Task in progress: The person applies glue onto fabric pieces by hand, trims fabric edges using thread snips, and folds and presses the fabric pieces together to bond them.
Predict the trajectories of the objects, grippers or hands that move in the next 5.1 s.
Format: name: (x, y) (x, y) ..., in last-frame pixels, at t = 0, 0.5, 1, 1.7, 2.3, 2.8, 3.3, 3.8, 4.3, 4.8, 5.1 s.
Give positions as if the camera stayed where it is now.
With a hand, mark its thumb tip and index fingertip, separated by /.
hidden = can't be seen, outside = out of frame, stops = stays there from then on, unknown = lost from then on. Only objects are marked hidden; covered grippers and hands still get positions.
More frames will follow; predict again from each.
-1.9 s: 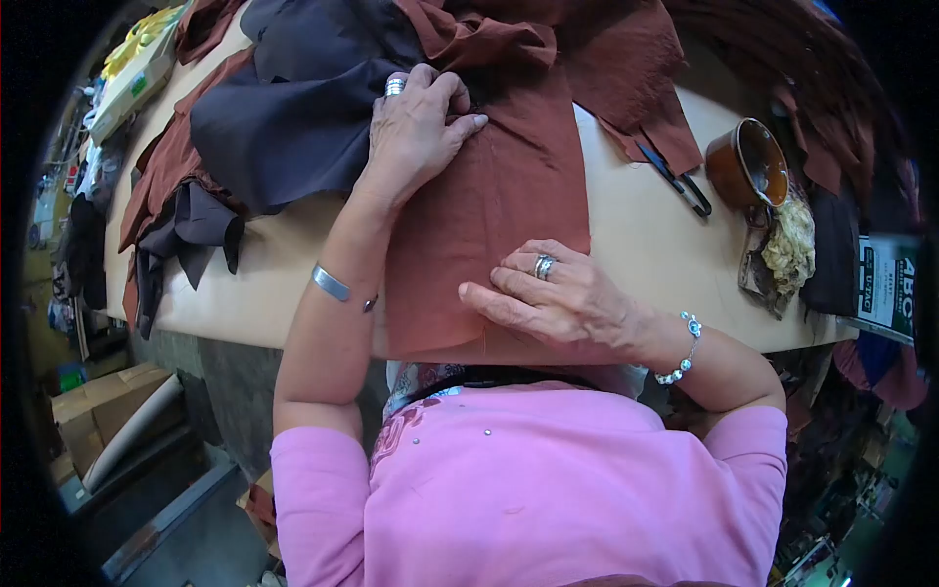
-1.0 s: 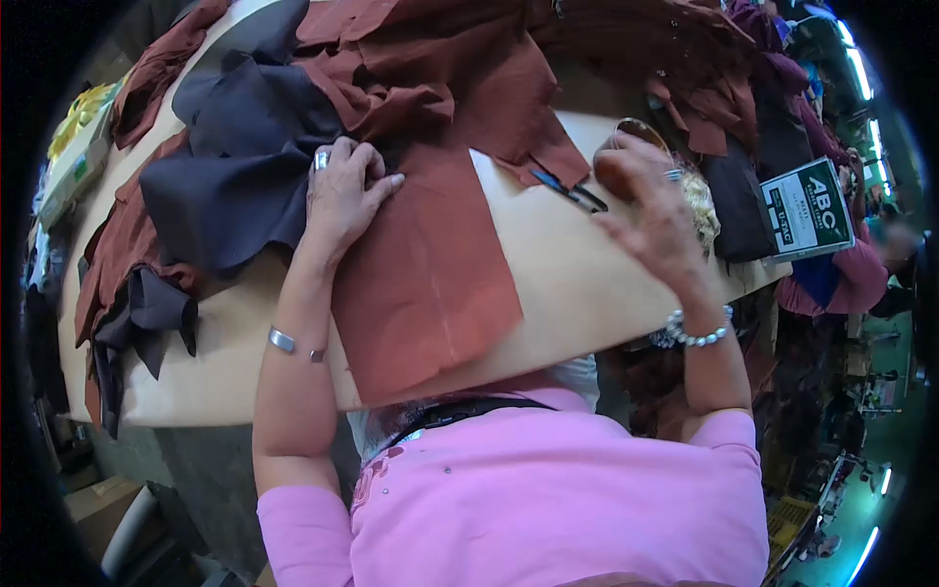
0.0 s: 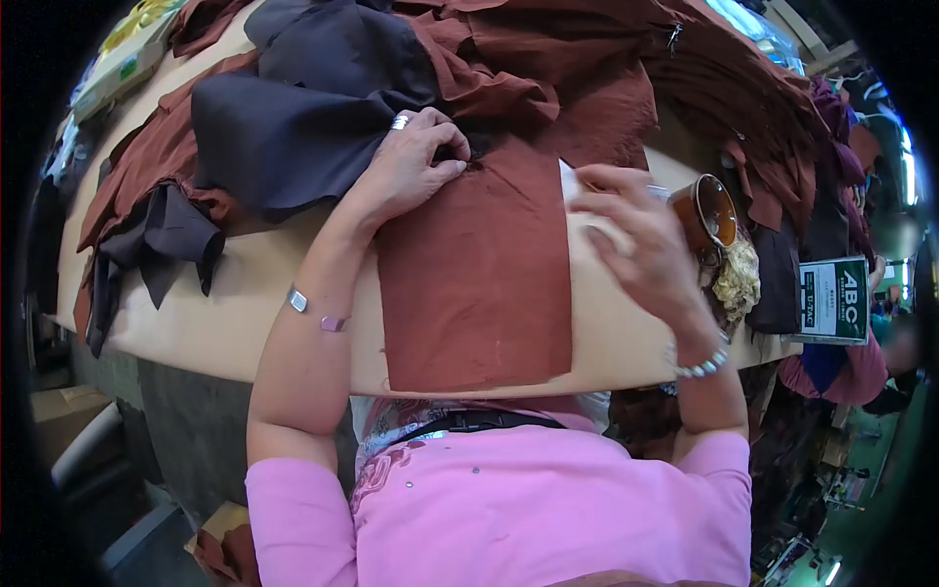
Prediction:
left hand: (457, 167)/(458, 155) (454, 163)/(457, 151) (457, 161)/(456, 149) (455, 157)/(456, 146) (458, 156)/(460, 144) (457, 156)/(457, 145) (423, 149)/(424, 137) (415, 169)/(409, 150) (406, 153)/(413, 139) (424, 163)/(416, 124) (412, 145)/(420, 128)
right hand: (593, 231)/(579, 206) (510, 189)/(482, 165) (518, 221)/(485, 196) (528, 320)/(488, 303) (514, 387)/(492, 350) (530, 333)/(491, 314) (705, 262)/(712, 215) (712, 256)/(732, 240) (492, 189)/(482, 155) stops

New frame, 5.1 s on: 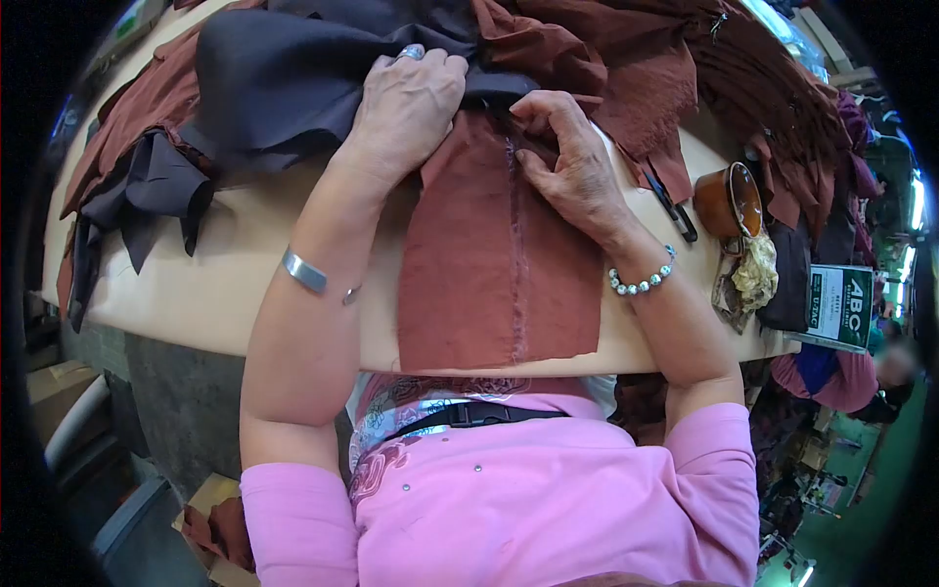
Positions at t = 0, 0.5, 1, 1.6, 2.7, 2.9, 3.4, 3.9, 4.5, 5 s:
rust-brown fabric piece with dark lining: (475, 169) (473, 160) (466, 160) (466, 160) (474, 165) (477, 162) (472, 161) (471, 161) (473, 154) (477, 139)
left hand: (438, 92)/(448, 75) (446, 74)/(454, 65) (444, 76)/(454, 66) (443, 78)/(453, 62) (435, 84)/(454, 59) (432, 86)/(451, 61) (432, 92)/(447, 65) (429, 87)/(446, 63) (435, 84)/(453, 61) (441, 80)/(449, 67)
right hand: (527, 152)/(516, 111) (523, 149)/(503, 114) (539, 197)/(502, 180) (536, 182)/(496, 152) (742, 251)/(762, 233) (674, 238)/(669, 215) (550, 289)/(508, 281) (533, 362)/(519, 343) (540, 246)/(522, 219) (557, 265)/(518, 255)

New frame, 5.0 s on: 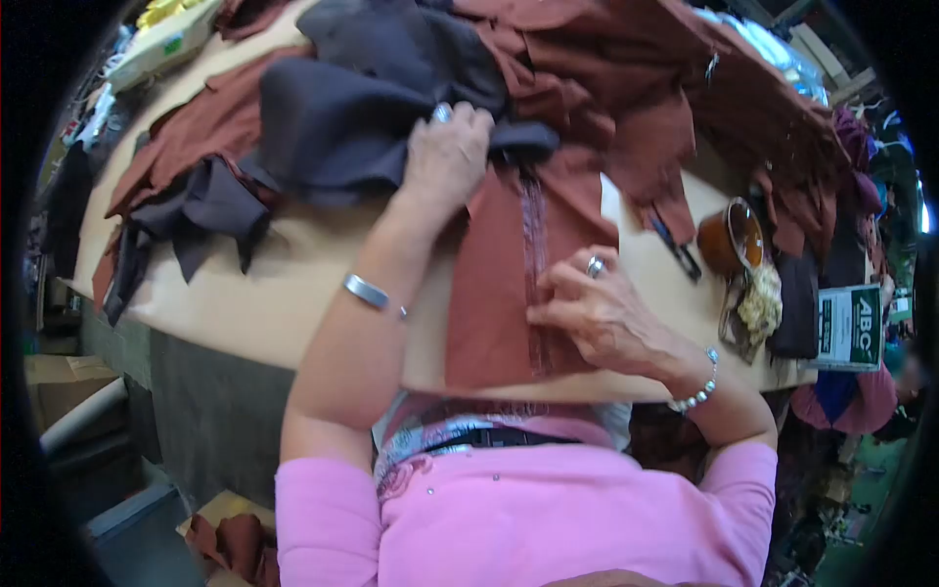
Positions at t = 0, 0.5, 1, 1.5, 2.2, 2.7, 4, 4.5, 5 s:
rust-brown fabric piece with dark lining: (502, 191) (489, 120) (494, 109) (433, 90) (412, 70) (351, 92) (455, 144) (435, 135) (438, 186)
left hand: (470, 139)/(477, 126) (502, 158)/(504, 149) (515, 174)/(545, 160) unknown
right hand: (569, 300)/(535, 291) (460, 36)/outside (587, 3)/outside unknown

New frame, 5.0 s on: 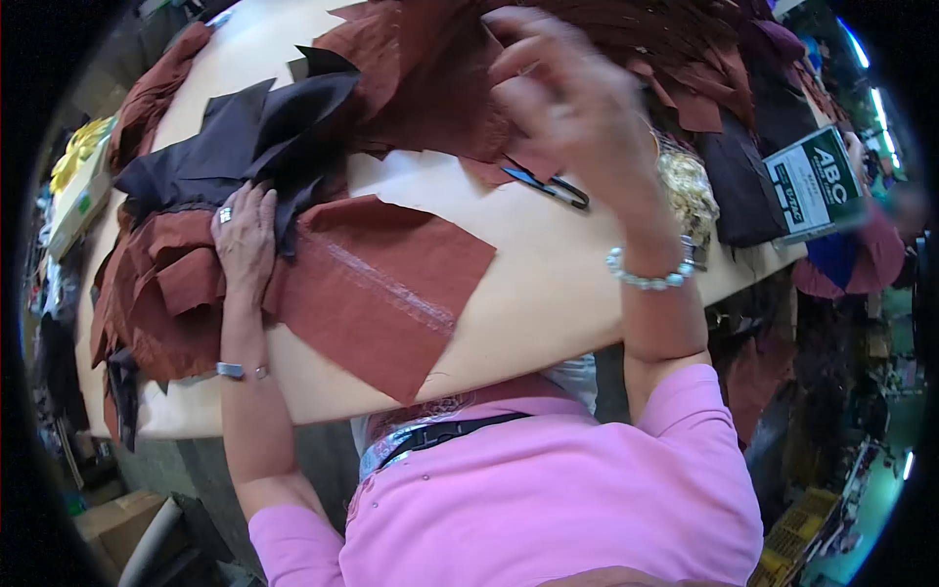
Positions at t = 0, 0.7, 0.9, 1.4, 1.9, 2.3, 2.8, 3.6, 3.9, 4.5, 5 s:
glue-crusted cardboard cover: (687, 198) (677, 204) (667, 207) (673, 196) (675, 198) (681, 198) (698, 193) (628, 127) stops
right hand: (510, 89)/(498, 53) (686, 207)/(702, 183) (662, 183)/(690, 171) (688, 193)/(704, 179) (687, 198)/(710, 189) (684, 209)/(716, 207) (713, 206)/(741, 193) (654, 134)/(718, 87) (458, 213)/(439, 191) (452, 225)/(428, 197) (356, 176)/(361, 129)

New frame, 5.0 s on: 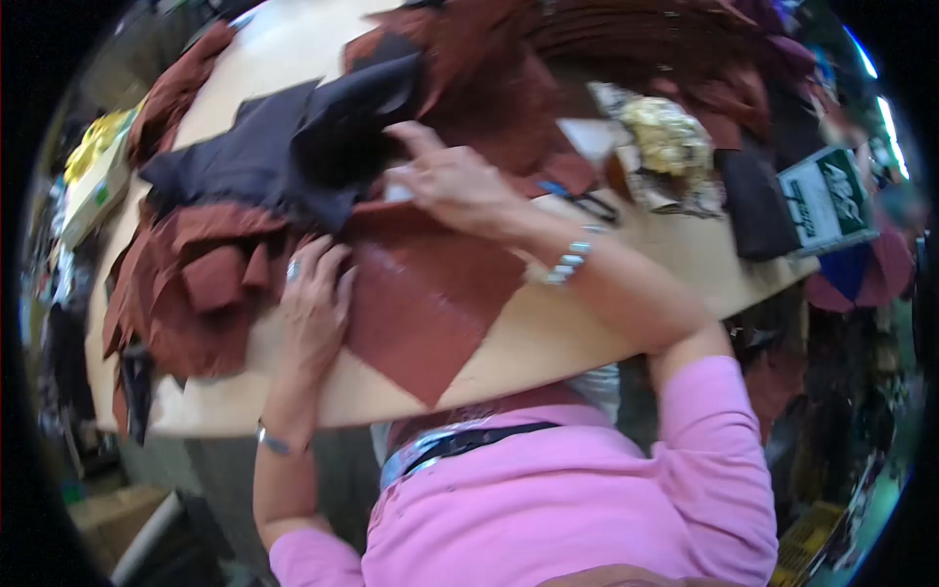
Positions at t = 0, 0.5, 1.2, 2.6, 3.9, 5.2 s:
left hand: (346, 270)/(342, 250) (347, 281)/(348, 250) (375, 302)/(368, 260) (444, 309)/(448, 293) (447, 302)/(459, 295) (448, 309)/(458, 300)
right hand: (399, 181)/(402, 135) (353, 164)/(358, 108) (378, 186)/(377, 101) (462, 239)/(427, 192) (453, 241)/(431, 191) (461, 240)/(430, 190)

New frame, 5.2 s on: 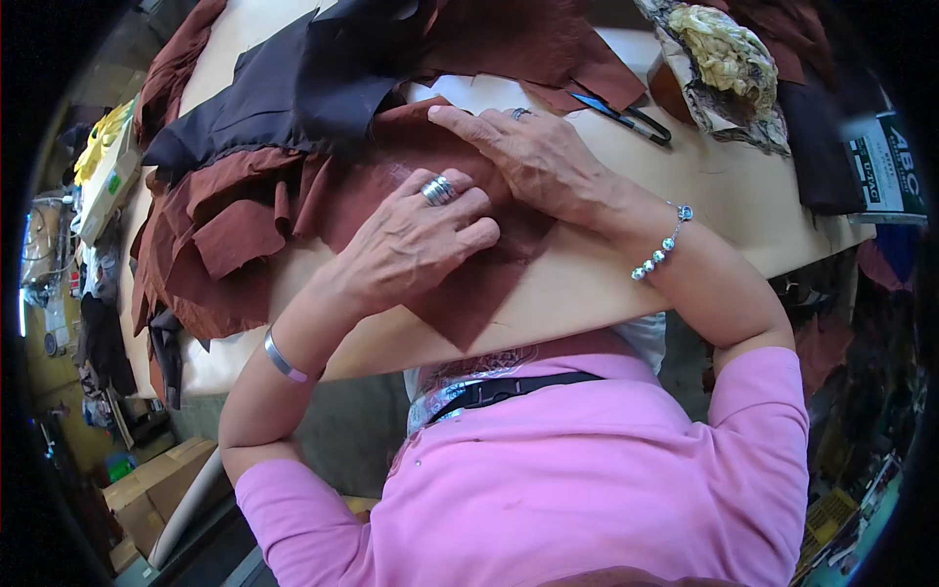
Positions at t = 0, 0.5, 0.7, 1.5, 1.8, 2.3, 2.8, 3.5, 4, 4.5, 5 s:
black thread snips: (624, 117) (624, 117) (624, 117) (624, 117) (624, 117) (624, 117) (624, 117) (624, 117) (607, 129) (508, 140) (509, 167)
left hand: (467, 244)/(478, 234) (458, 237)/(477, 224) (457, 235)/(464, 227) (445, 235)/(456, 218) (462, 248)/(459, 209) (464, 247)/(462, 219) (447, 233)/(460, 217) (444, 233)/(456, 213) (450, 224)/(459, 216) (457, 217)/(457, 192) (437, 235)/(439, 196)
right hand: (480, 164)/(436, 108) (486, 151)/(434, 110) (486, 150)/(437, 107) (487, 147)/(438, 111) (487, 150)/(441, 117) (490, 152)/(438, 116) (490, 150)/(438, 115) (519, 124)/(481, 86) (629, 159)/(609, 102) (516, 161)/(502, 146) (515, 183)/(488, 140)

